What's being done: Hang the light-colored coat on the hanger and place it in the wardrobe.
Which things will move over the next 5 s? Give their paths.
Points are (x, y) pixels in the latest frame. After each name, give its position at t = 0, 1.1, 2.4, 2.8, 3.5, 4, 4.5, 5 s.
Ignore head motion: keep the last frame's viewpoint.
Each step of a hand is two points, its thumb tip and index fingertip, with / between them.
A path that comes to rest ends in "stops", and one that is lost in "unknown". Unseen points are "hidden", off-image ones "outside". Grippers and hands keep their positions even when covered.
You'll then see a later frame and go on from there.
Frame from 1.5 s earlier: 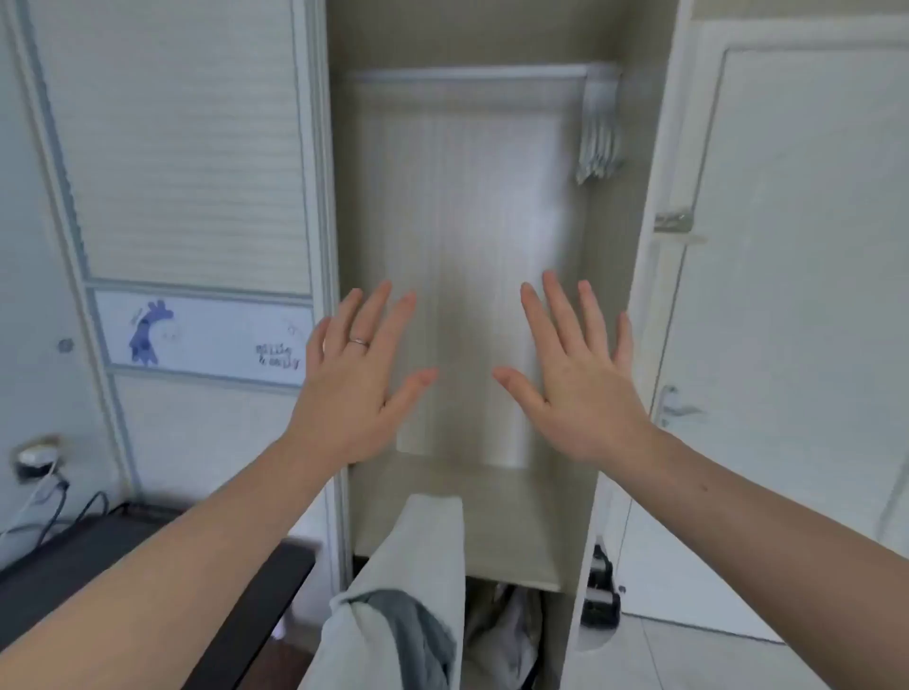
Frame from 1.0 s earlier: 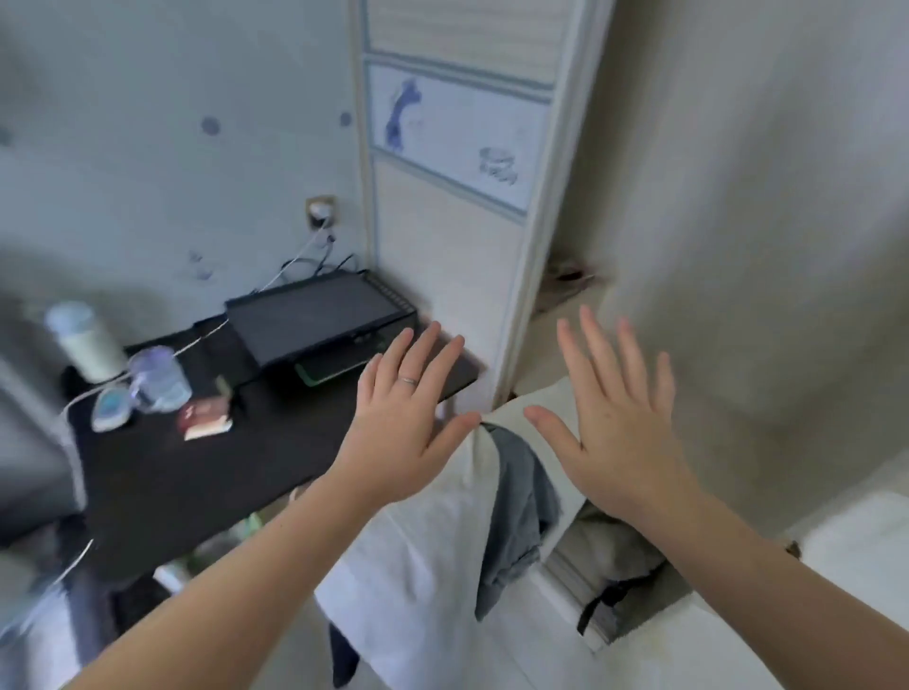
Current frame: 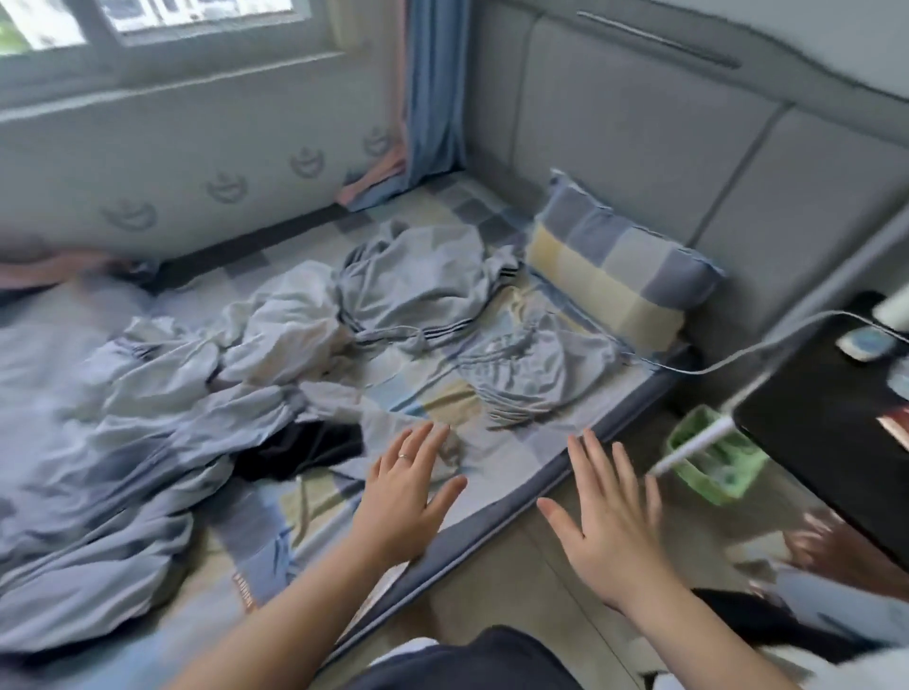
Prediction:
light beige zip-up hooded coat: (334, 391) (334, 391) (309, 405) (282, 426) (327, 407) (341, 405) (334, 417) (314, 410)
left hand: (462, 475)/(446, 421) (330, 505)/(316, 499) (326, 404)/(331, 402) (308, 448)/(335, 431) (247, 325)/(253, 322) (258, 321)/(194, 319) (236, 351)/(245, 361) (202, 347)/(199, 367)
right hand: (555, 497)/(578, 428) (363, 444)/(365, 418) (382, 388)/(375, 391) (323, 386)/(317, 394) (320, 365)/(302, 340) (314, 316)/(308, 322) (299, 337)/(304, 307) (336, 296)/(334, 307)

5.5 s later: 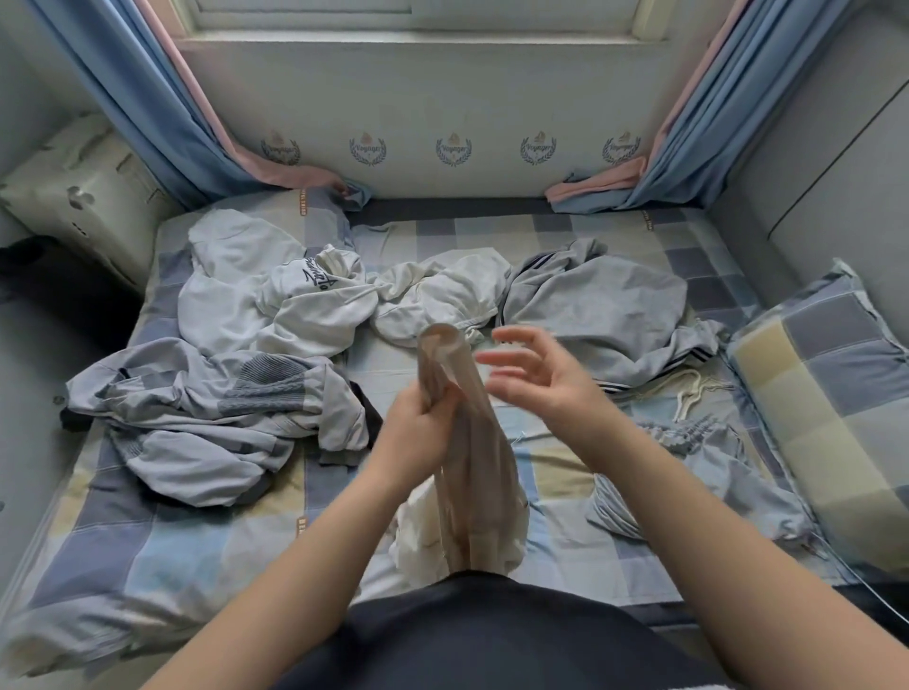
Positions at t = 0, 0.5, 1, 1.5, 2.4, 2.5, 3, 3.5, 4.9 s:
light beige zip-up hooded coat: (466, 469) (447, 455) (457, 445) (439, 445) (446, 437) (440, 447) (440, 483) (434, 460) (507, 476)
left hand: (462, 383)/(471, 397) (379, 329)/(364, 344) (439, 378)/(448, 379) (372, 341)/(379, 348) (412, 354)/(424, 354) (408, 350)/(424, 350) (499, 467)/(493, 407) (402, 396)/(440, 402) (473, 394)/(485, 391)
right hand: (479, 385)/(488, 342) (501, 426)/(507, 447) (477, 369)/(483, 342) (508, 432)/(521, 449) (452, 494)/(524, 427) (454, 484)/(503, 453) (468, 389)/(477, 406) (476, 495)/(490, 423) (593, 398)/(623, 384)

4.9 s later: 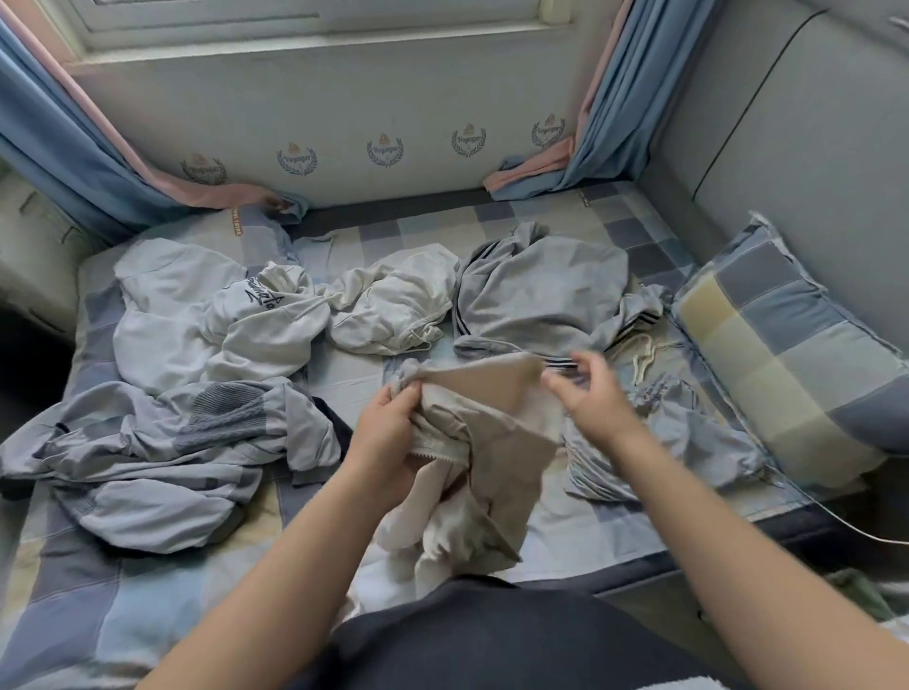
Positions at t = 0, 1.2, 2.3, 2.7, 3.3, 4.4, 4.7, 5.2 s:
light beige zip-up hooded coat: (469, 462) outside hidden hidden hidden hidden hidden hidden
left hand: (423, 388)/(434, 383) (639, 610)/(599, 612) unknown
right hand: (540, 373)/(567, 356) outside unknown

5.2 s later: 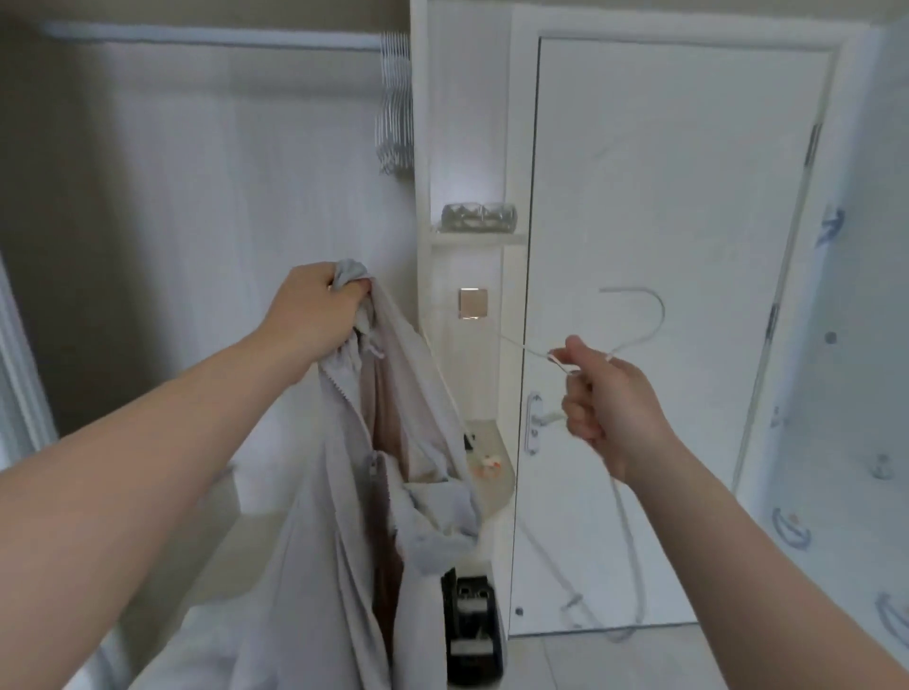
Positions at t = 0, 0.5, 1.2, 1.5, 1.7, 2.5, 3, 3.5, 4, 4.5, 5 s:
light beige zip-up hooded coat: (369, 512) outside outside outside outside outside outside outside outside outside outside
white wire hanger: (575, 427) outside outside outside outside outside outside outside outside outside outside
left hand: (357, 278)/(359, 309) (429, 478)/(407, 519) outside outside outside outside outside outside outside outside outside
right hand: (572, 339)/(554, 359) outside outside outside outside outside outside outside outside outside outside

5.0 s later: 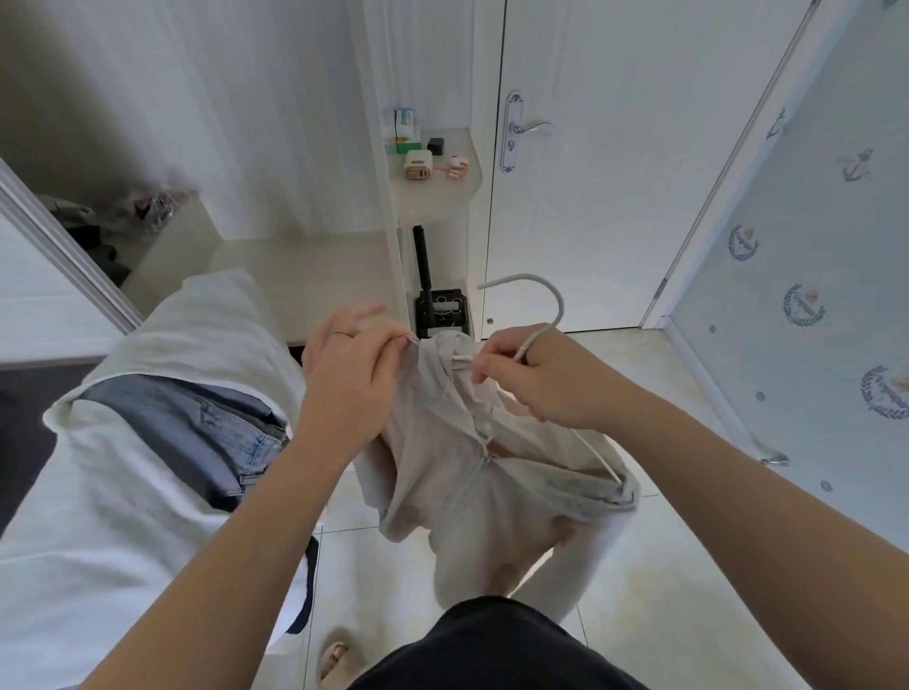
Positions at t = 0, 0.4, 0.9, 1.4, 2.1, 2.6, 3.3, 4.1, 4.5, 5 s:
light beige zip-up hooded coat: (483, 477) (469, 467) (499, 501) (457, 478) (432, 464) (428, 459) (444, 464) (470, 487) (464, 457) (397, 389)
white wire hanger: (504, 391) (490, 383) (491, 399) (433, 350) (420, 347) (415, 353) (451, 348) (460, 381) (423, 334) (365, 218)
left hand: (395, 337)/(406, 336) (415, 350)/(414, 361) (442, 375)/(441, 378) (365, 343)/(350, 374) (357, 357)/(358, 387) (346, 362)/(337, 388) (384, 350)/(364, 382) (421, 352)/(424, 340) (366, 312)/(374, 316) (315, 198)/(326, 198)
right hand: (477, 358)/(480, 385) (472, 349)/(465, 372) (474, 369)/(466, 394) (556, 433)/(570, 362) (545, 371)/(546, 380) (574, 377)/(561, 380) (481, 371)/(471, 329) (469, 357)/(500, 380) (503, 346)/(496, 337) (481, 263)/(485, 287)

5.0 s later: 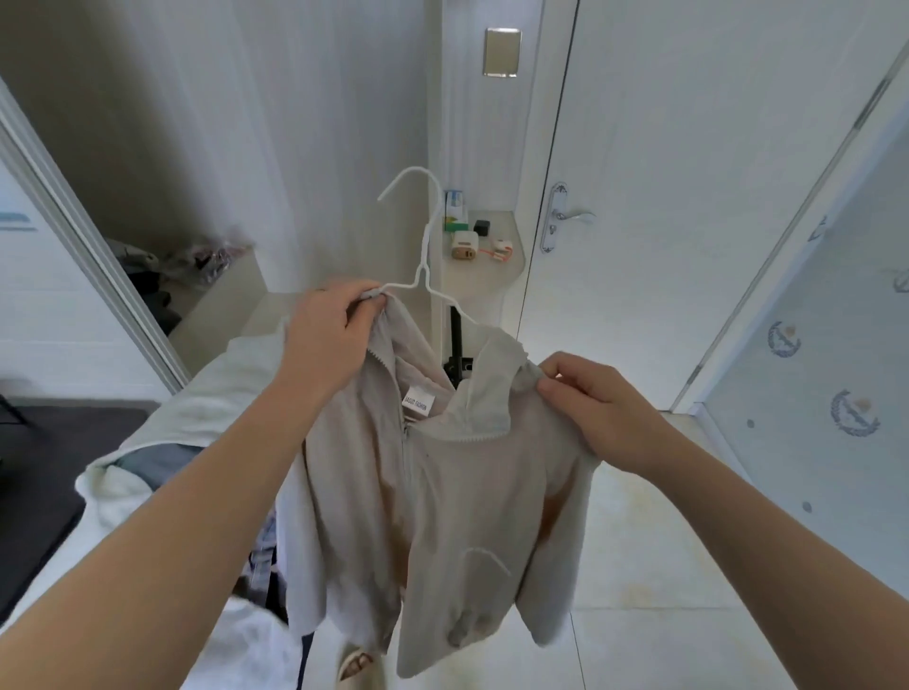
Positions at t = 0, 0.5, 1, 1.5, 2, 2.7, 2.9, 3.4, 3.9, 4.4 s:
light beige zip-up hooded coat: (433, 491) (361, 216) outside outside outside outside outside outside outside outside
white wire hanger: (426, 324) outside outside outside outside outside outside outside outside hidden
left hand: (376, 295)/(386, 294) (297, 46)/(299, 26) outside outside outside outside outside outside outside outside
right hand: (538, 379)/(540, 404) (387, 50)/(381, 69) outside outside outside outside outside outside outside outside

